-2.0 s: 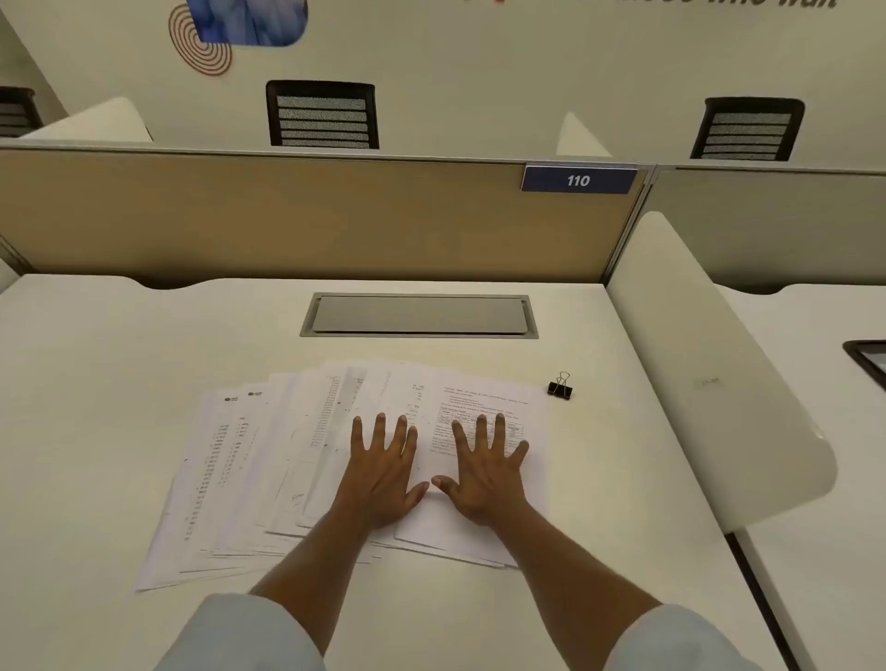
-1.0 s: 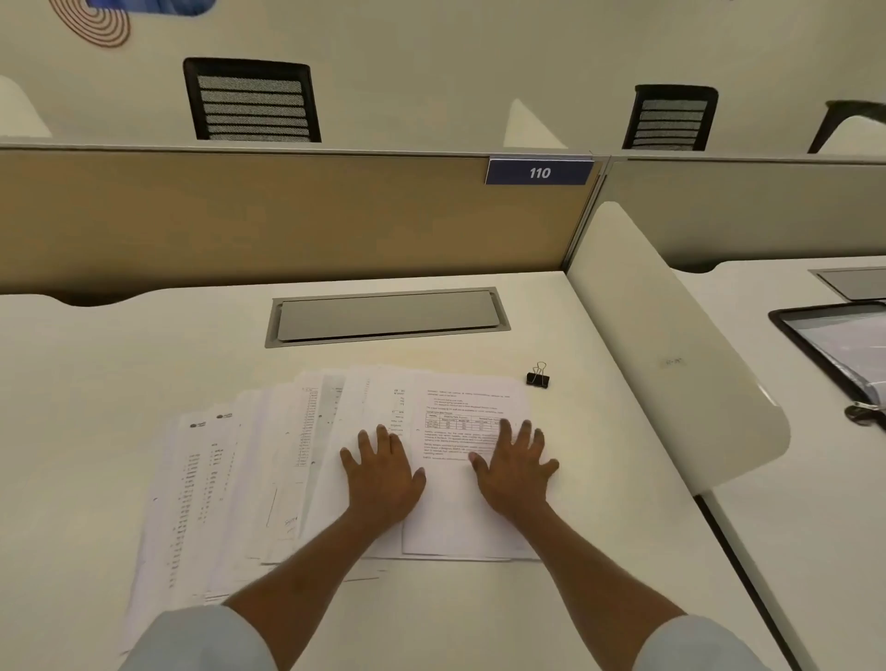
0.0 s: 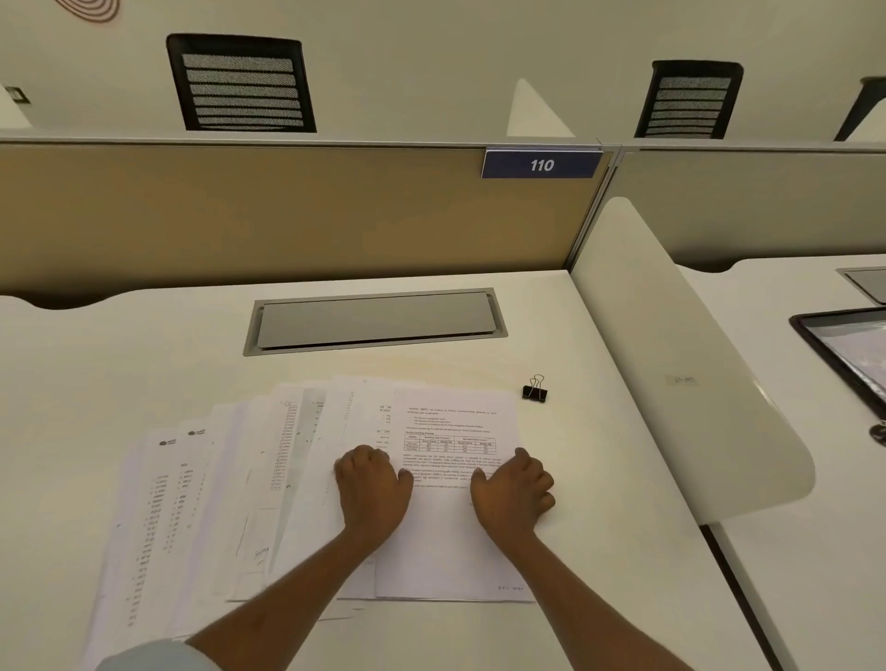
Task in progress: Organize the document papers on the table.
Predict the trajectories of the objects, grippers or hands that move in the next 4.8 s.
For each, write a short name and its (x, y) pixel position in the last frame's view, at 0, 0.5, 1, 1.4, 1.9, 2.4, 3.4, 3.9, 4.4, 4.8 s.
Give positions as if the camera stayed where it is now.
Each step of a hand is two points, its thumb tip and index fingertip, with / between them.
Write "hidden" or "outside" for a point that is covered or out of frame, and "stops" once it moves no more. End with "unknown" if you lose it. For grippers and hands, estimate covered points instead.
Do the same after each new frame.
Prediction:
stack of printed white papers: (443, 491) (435, 491) (423, 490) (420, 490) (412, 492) (402, 498) (374, 489) (372, 491) (361, 496) (355, 495)
left hand: (402, 468)/(384, 465) (402, 461)/(377, 450) (387, 459)/(368, 469) (388, 458)/(364, 462) (378, 457)/(344, 458) (362, 460)/(345, 457) (344, 450)/(320, 432) (324, 461)/(311, 453) (320, 452)/(301, 442) (324, 462)/(317, 453)
right hand: (477, 473)/(516, 459) (493, 467)/(503, 463) (480, 472)/(485, 461) (469, 474)/(481, 464) (462, 477)/(478, 461) (461, 475)/(463, 466) (429, 460)/(441, 451) (429, 464)/(437, 428) (421, 461)/(432, 441) (402, 460)/(417, 450)

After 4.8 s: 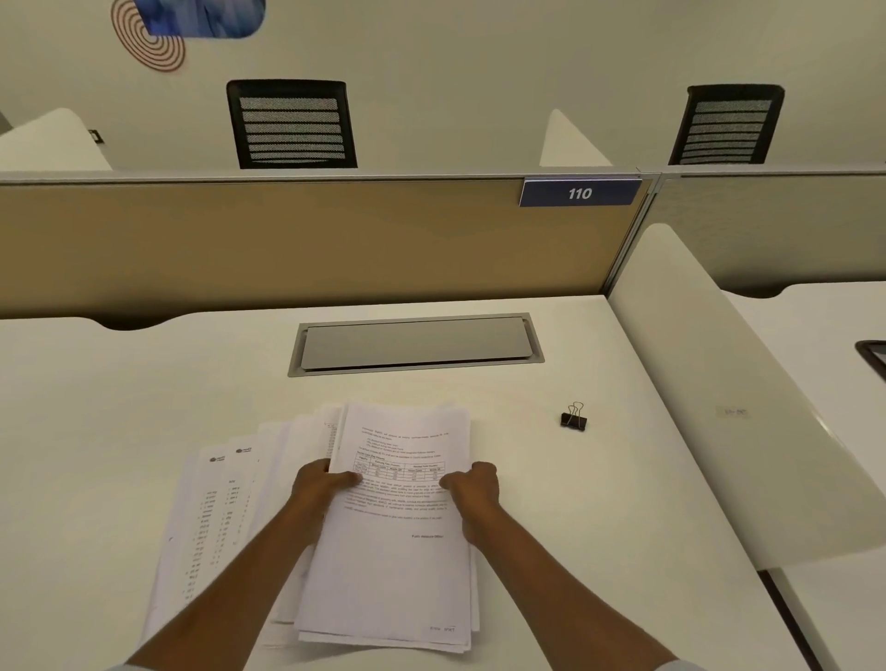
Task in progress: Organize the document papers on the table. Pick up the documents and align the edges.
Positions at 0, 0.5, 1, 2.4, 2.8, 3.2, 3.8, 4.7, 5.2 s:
stack of printed white papers: (396, 520) (397, 519) (402, 524) (398, 519) (412, 442) (433, 438) (424, 427) (430, 427) (434, 421)
left hand: (364, 485)/(357, 476) (377, 491)/(381, 467) (369, 486)/(359, 462) (368, 495)/(365, 461) (372, 444)/(371, 402) (398, 456)/(394, 416) (392, 419)/(380, 402) (350, 347)/(357, 363) (401, 425)/(392, 408)
right hand: (441, 486)/(455, 476) (455, 485)/(451, 480) (464, 488)/(456, 485) (453, 467)/(449, 458) (478, 419)/(479, 405) (487, 448)/(499, 420) (475, 442)/(478, 422) stops

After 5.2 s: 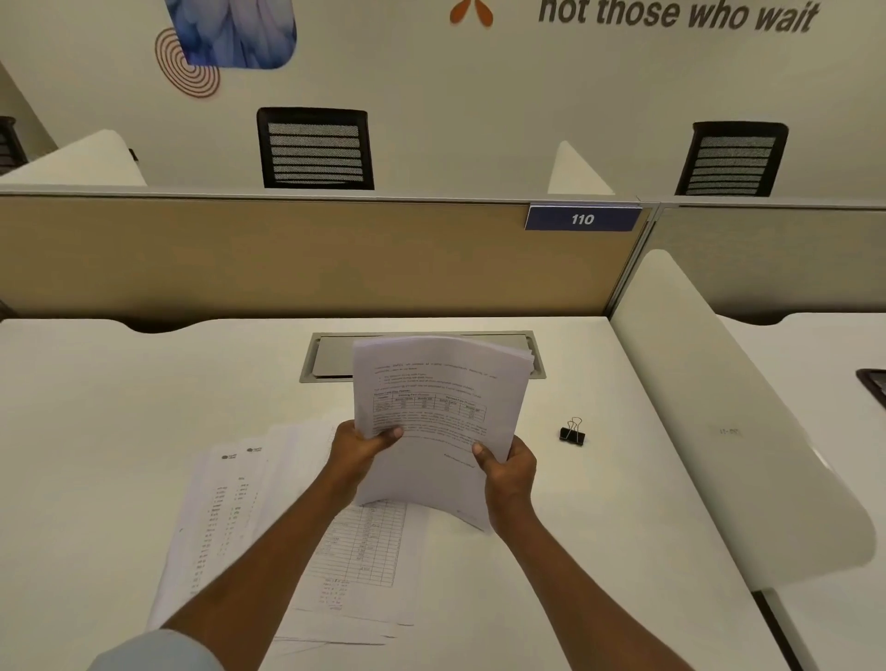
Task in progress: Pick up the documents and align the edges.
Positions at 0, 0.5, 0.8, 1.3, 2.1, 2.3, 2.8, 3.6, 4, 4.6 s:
stack of printed white papers: (436, 426) (421, 439) (403, 503) (392, 517) (375, 517) (371, 514) (369, 518) (345, 520) (350, 522) (339, 524)
left hand: (404, 428)/(397, 412) (389, 428)/(375, 423) (372, 484)/(356, 480) (334, 489)/(328, 497) (321, 484)/(317, 481) (324, 481)/(316, 472) (331, 487)/(319, 487) (305, 489)/(290, 474) (314, 488)/(292, 473) (287, 492)/(280, 482)
right hand: (471, 446)/(479, 430) (464, 443)/(470, 430) (448, 485)/(446, 467) (440, 501)/(442, 491) (427, 507)/(426, 502) (420, 507)/(421, 492) (424, 503)/(426, 490) (392, 507)/(400, 490) (397, 506)/(408, 488) (388, 507)/(387, 485)

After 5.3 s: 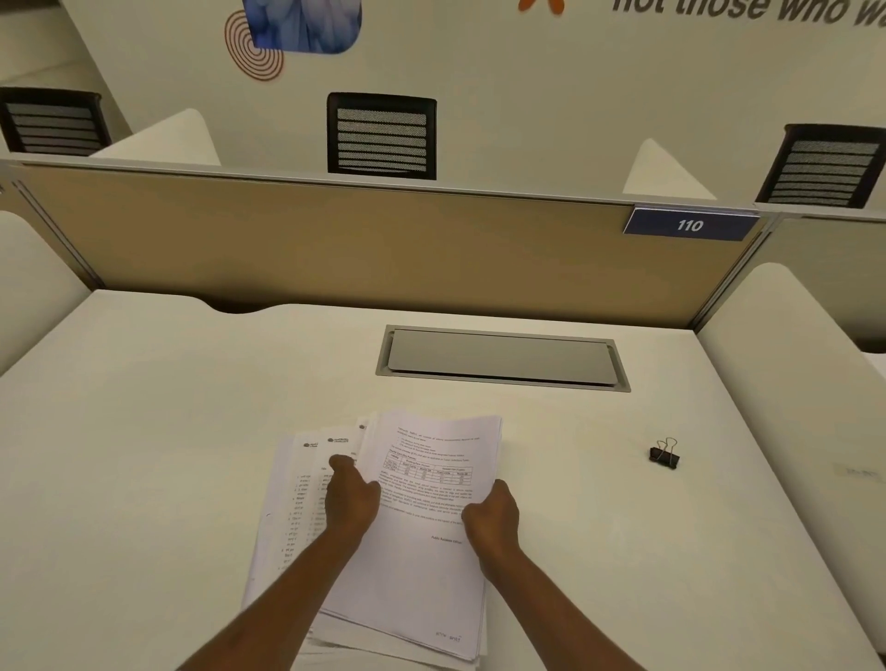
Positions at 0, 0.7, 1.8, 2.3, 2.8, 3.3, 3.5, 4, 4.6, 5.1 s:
stack of printed white papers: (418, 530) (413, 528) (443, 499) (493, 431) (503, 458) stops
left hand: (371, 487)/(353, 468) (373, 483)/(359, 474) (412, 479)/(413, 443) (454, 428)/(452, 397) (449, 365)/(447, 382) (450, 344)/(439, 368) (451, 344)/(427, 363) (469, 414)/(460, 388) (473, 415)/(462, 389) (467, 457)/(456, 423)
right hand: (472, 515)/(474, 492) (463, 515)/(483, 480) (486, 497)/(508, 463) (535, 457)/(552, 437) (542, 480)/(550, 457) (541, 478)/(546, 448) (554, 470)/(553, 444) (616, 392)/(587, 392) (612, 406)/(592, 394) (586, 439)/(574, 423)

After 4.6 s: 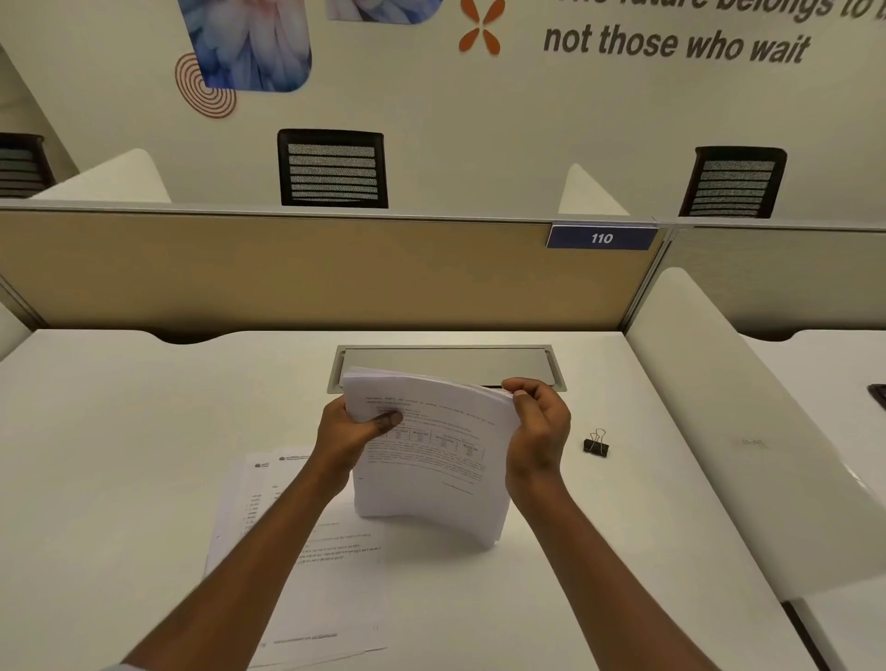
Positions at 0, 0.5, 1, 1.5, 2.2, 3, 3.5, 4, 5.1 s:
stack of printed white papers: (431, 454) (435, 457) (446, 436) (444, 447) (431, 463) (390, 530) (388, 526) (383, 527) (355, 543)
left hand: (401, 416)/(392, 393) (402, 457)/(392, 427) (412, 455)/(401, 435) (414, 468)/(401, 445) (406, 471)/(393, 456) (327, 515)/(317, 532) (330, 509)/(318, 524) (285, 513)/(253, 525) (323, 528)/(318, 506)
right hand: (516, 395)/(500, 387) (496, 426)/(493, 415) (479, 457)/(485, 444) (477, 468)/(486, 451) (466, 463)/(473, 445) (424, 517)/(424, 497) (425, 510)/(425, 495) (421, 511)/(422, 493) (403, 519)/(411, 517)

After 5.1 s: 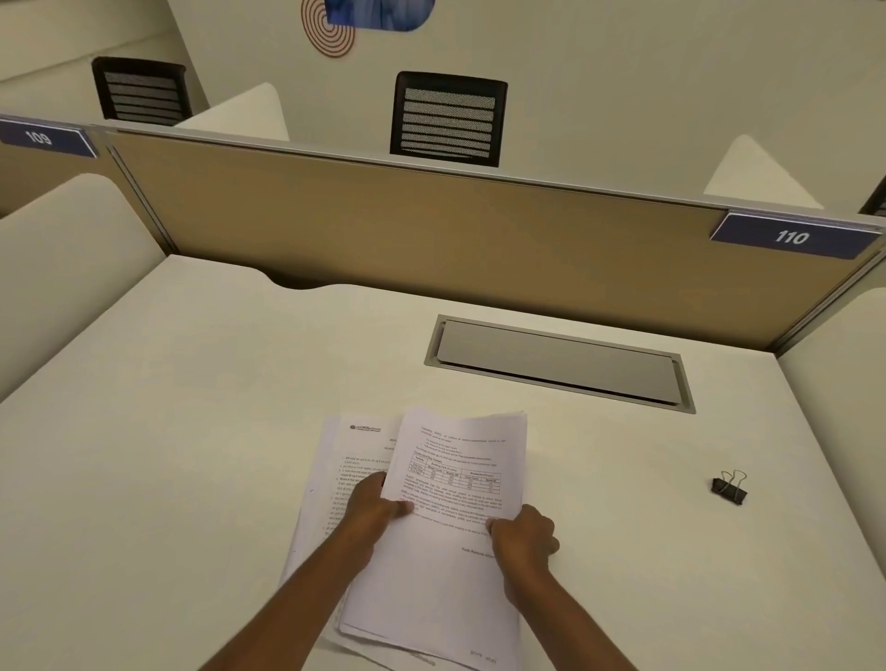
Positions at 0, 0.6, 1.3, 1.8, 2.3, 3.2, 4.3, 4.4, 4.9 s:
stack of printed white papers: (443, 533) (439, 518) (443, 514) (444, 526) (437, 525) (423, 523) (396, 518) (392, 519) (374, 524)
left hand: (413, 510)/(409, 485) (403, 499)/(394, 463) (360, 481)/(337, 484) (361, 479)/(327, 485) (375, 482)/(361, 475) (357, 481)/(332, 482) (346, 469)/(327, 484) (347, 473)/(335, 482) (352, 493)/(350, 472)
right hand: (496, 521)/(503, 519) (479, 505)/(495, 483) (494, 505)/(495, 481) (497, 518)/(498, 491) (487, 516)/(487, 487) (486, 514)/(483, 496) (456, 502)/(451, 490) (456, 502)/(449, 490) (434, 499)/(428, 479)

